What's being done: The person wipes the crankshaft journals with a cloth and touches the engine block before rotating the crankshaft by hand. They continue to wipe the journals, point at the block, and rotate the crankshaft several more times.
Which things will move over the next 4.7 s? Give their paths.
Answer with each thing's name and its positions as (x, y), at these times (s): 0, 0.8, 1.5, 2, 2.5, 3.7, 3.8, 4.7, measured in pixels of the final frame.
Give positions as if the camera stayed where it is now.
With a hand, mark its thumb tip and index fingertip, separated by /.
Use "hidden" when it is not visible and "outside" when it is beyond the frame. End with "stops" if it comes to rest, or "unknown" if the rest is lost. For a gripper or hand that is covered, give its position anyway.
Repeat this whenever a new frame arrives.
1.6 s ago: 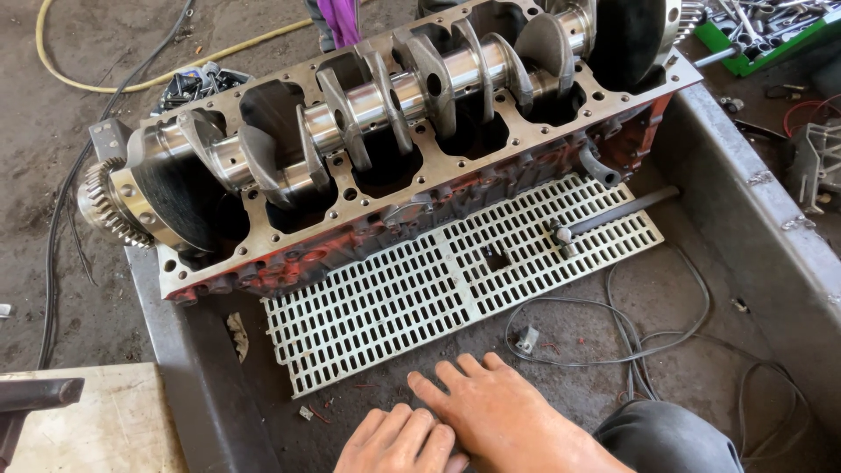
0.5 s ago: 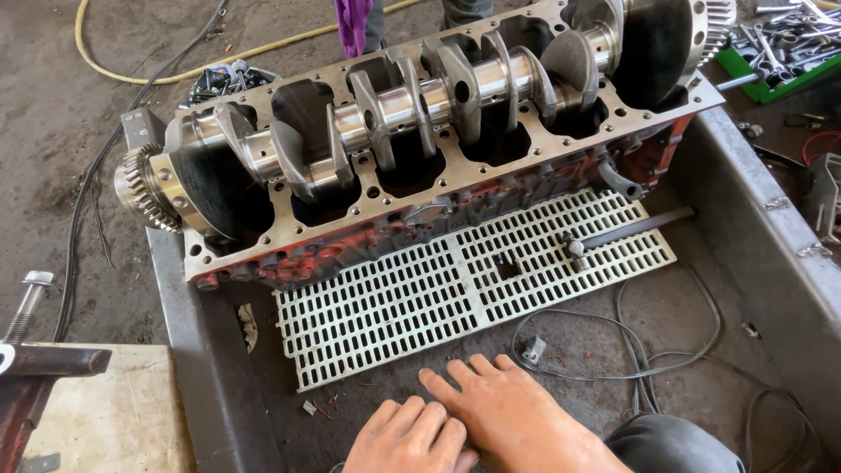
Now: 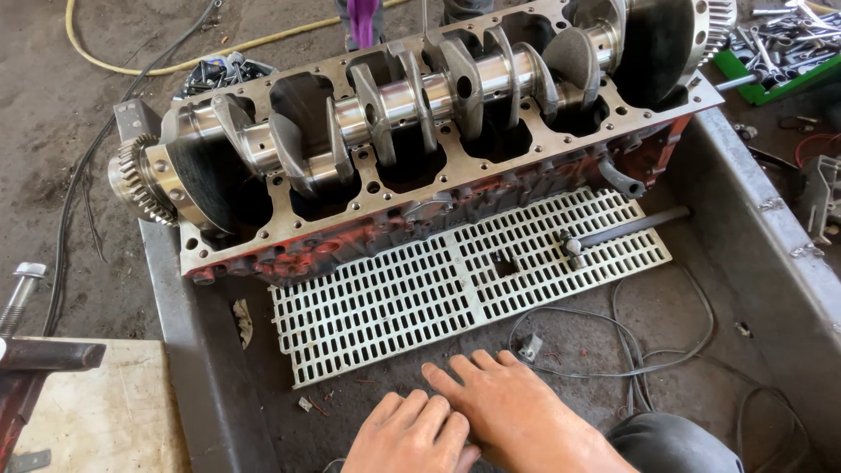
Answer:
left hand: (465, 454)/(448, 433) (512, 443)/(493, 410) (168, 229)/(158, 243) (184, 250)/(183, 253) (206, 244)/(193, 244) (208, 241)/(202, 247) stops
right hand: (471, 421)/(432, 367) (532, 419)/(518, 361) (582, 427)/(563, 360) (520, 460)/(494, 401) (535, 467)/(503, 412) (544, 460)/(515, 404) (543, 459)/(514, 404) (540, 454)/(513, 403)

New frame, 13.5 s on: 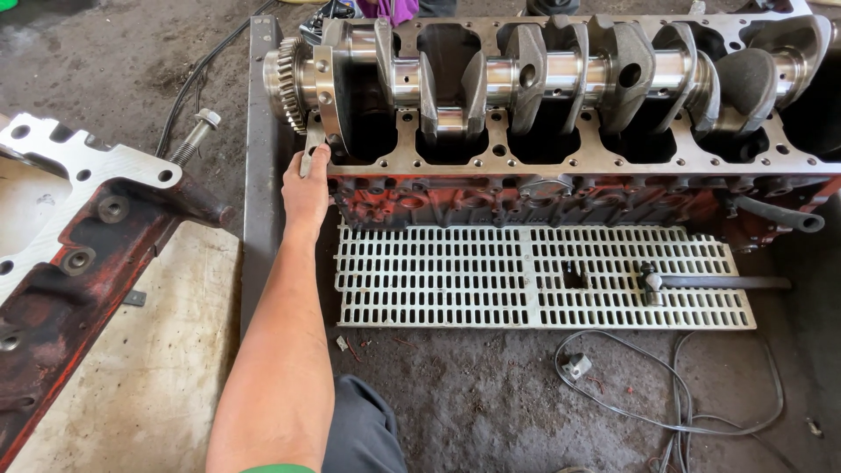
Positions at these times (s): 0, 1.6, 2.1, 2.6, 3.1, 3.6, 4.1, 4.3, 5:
left hand: (325, 146)/(306, 151) (327, 147)/(313, 151) (322, 144)/(318, 149) (313, 143)/(312, 147) (309, 142)/(317, 147) (304, 142)/(306, 145) stops

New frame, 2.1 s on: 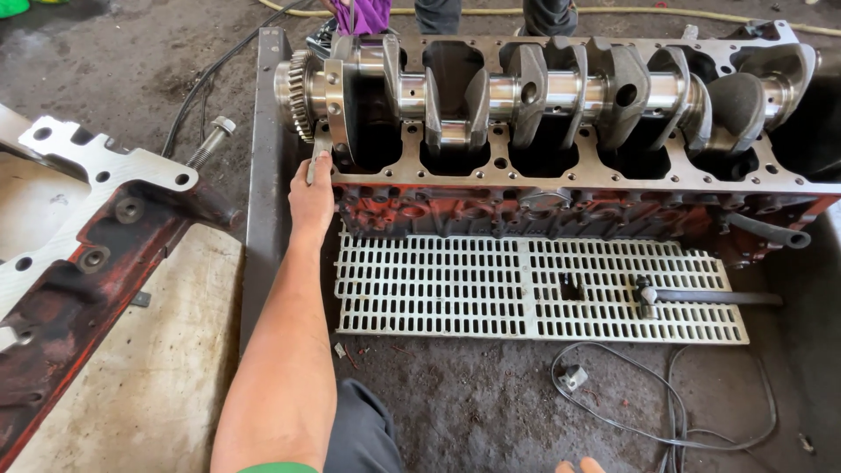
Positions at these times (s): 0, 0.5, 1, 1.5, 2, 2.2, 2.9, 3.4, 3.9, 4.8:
left hand: (325, 156)/(320, 161) (316, 155)/(314, 159) (312, 153)/(320, 158) (307, 153)/(309, 156) (303, 152)/(308, 157) (304, 152)/(307, 158) (304, 153)/(309, 159) (304, 153)/(310, 158) (306, 154)/(310, 158) (440, 147)/(424, 156)

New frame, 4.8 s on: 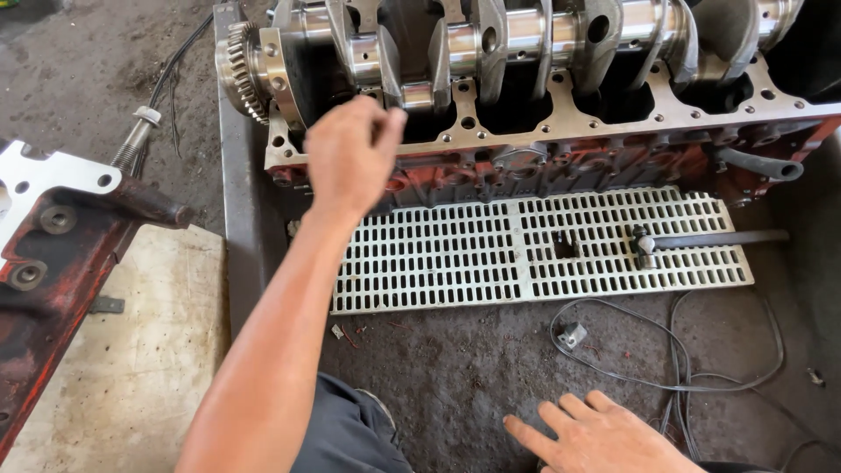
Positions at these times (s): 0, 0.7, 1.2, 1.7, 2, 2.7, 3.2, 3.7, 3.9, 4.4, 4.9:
left hand: (400, 114)/(383, 126) (530, 443)/(520, 413) unknown
right hand: (546, 470)/(516, 418) (555, 461)/(545, 448) unknown

